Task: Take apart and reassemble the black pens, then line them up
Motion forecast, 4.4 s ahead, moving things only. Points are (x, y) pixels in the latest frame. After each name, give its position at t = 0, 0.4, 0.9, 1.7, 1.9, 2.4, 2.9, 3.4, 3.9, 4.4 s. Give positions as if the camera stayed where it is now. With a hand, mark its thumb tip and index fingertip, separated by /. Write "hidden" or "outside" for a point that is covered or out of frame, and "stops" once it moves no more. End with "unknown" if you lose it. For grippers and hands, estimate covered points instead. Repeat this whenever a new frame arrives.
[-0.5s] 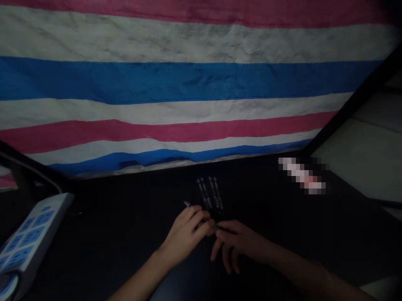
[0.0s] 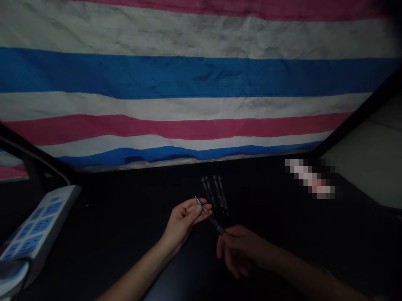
black gel pen: (209, 215) (210, 219) (208, 218) (206, 220) (207, 221) (206, 220) (200, 219) (207, 222) (206, 219) (206, 219)
left hand: (202, 204)/(206, 201) (204, 206)/(204, 205) (202, 204)/(205, 201) (202, 203)/(204, 200) (202, 202)/(204, 200) (202, 202)/(203, 200) (185, 190)/(186, 194) (203, 205)/(200, 208) stops
right hand: (218, 233)/(219, 257) (216, 239)/(219, 253) (216, 237)/(217, 244) (216, 241)/(216, 245) (216, 238)/(214, 245) (216, 239)/(212, 248) (218, 263)/(220, 254) (217, 256)/(222, 247) (216, 243)/(215, 242) (217, 235)/(221, 243)

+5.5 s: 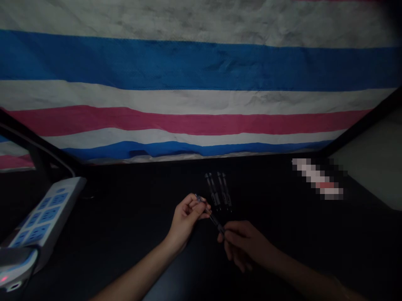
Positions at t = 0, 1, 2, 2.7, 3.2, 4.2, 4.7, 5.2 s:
black gel pen: (211, 216) (207, 214) (206, 215) (205, 214) (203, 203) (205, 195) stops
black gel pen: (212, 191) (212, 191) (212, 191) (212, 191) (212, 191) (219, 195) (215, 223) (214, 230)
left hand: (207, 204)/(205, 204) (208, 204)/(201, 183) (207, 203)/(201, 188) (206, 201)/(200, 187) (205, 191)/(198, 176) (199, 205)/(199, 194) (205, 219)/(206, 222) (205, 229)/(204, 232)
right hand: (221, 232)/(220, 243) (222, 227)/(214, 228) (221, 234)/(214, 235) (221, 234)/(215, 236) (226, 227)/(216, 228) (235, 221)/(224, 220) (243, 213)/(242, 216) (234, 224)/(233, 231)

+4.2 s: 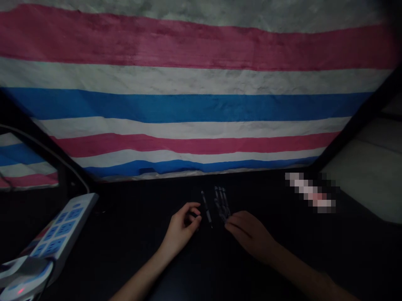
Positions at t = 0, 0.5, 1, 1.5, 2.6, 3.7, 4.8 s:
black gel pen: (219, 205) (216, 228) (216, 235) (214, 239) (210, 233) (213, 226) (210, 237)
left hand: (201, 215)/(202, 207) (207, 227)/(208, 231) (208, 236)/(206, 241) (203, 237)/(202, 250) (198, 233)/(199, 239) (189, 225)/(192, 234) (196, 231)/(198, 242)
right hand: (234, 230)/(224, 230) (240, 222)/(241, 225) (233, 233)/(233, 241) (243, 245)/(239, 252) (236, 235)/(238, 244) (253, 228)/(255, 228) (236, 236)/(237, 256)

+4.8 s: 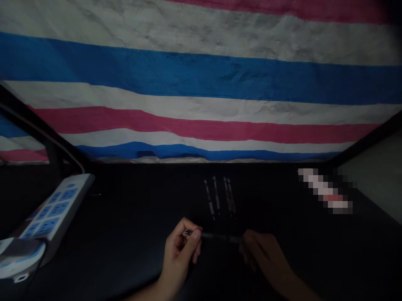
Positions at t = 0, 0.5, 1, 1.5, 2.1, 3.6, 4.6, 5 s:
black gel pen: (215, 237) (212, 235) (215, 231) (206, 225) (207, 230) (206, 199) stops
black gel pen: (217, 196) (217, 196) (217, 196) (217, 196) (217, 196) (218, 196) (224, 234) (220, 234)
left hand: (198, 227)/(199, 237) (196, 226)/(197, 236) (201, 221)/(201, 225) (206, 215)/(198, 190) (207, 216)/(203, 200) (209, 187)/(206, 176) (212, 242)/(213, 224) (205, 237)/(204, 234)
right hand: (243, 235)/(241, 254) (237, 241)/(236, 244) (236, 239)/(234, 249) (225, 230)/(220, 237) (224, 231)/(221, 240) (222, 213)/(217, 212) (254, 221)/(259, 230) (247, 224)/(237, 226)

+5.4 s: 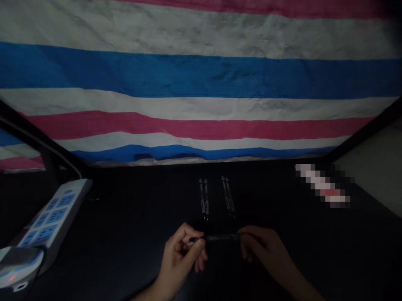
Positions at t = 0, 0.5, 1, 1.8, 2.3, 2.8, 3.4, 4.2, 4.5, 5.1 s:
black gel pen: (217, 238) (215, 237) (215, 235) (212, 232) (212, 233) (217, 230) (213, 234) (211, 235) (210, 235) (208, 232)
left hand: (203, 236)/(203, 239) (200, 234)/(200, 235) (199, 234)/(198, 234) (197, 233)/(197, 233) (197, 232)/(198, 232) (193, 229)/(193, 231) stops
right hand: (239, 233)/(234, 241) (239, 239)/(234, 237) (244, 226)/(246, 246) (243, 230)/(240, 229) (242, 229)/(241, 241) (263, 228)/(263, 229) (247, 234)/(247, 234) (241, 237)/(238, 235) (240, 239)/(237, 229) (239, 239)/(233, 235)

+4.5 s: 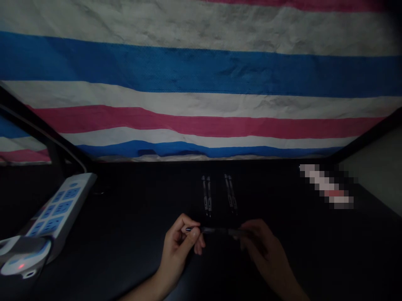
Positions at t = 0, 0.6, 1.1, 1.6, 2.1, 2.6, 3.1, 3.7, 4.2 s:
black gel pen: (215, 231) (213, 228) (215, 235) (214, 226) (203, 223) (203, 222) (202, 223) (200, 196) (201, 198)
left hand: (198, 227)/(198, 228) (198, 225)/(199, 226) (202, 229)/(202, 228) (207, 221)/(206, 215) (201, 210)/(196, 197) (199, 210)/(195, 193) (197, 208)/(193, 195) (199, 179)/(194, 165) (203, 190)/(200, 180)
right hand: (243, 236)/(240, 227) (242, 236)/(236, 232) (243, 231)/(253, 267) (236, 233)/(230, 263) (224, 229)/(221, 242) (223, 232)/(223, 244) (224, 233)/(222, 243) (225, 234)/(224, 245) (233, 225)/(224, 219)

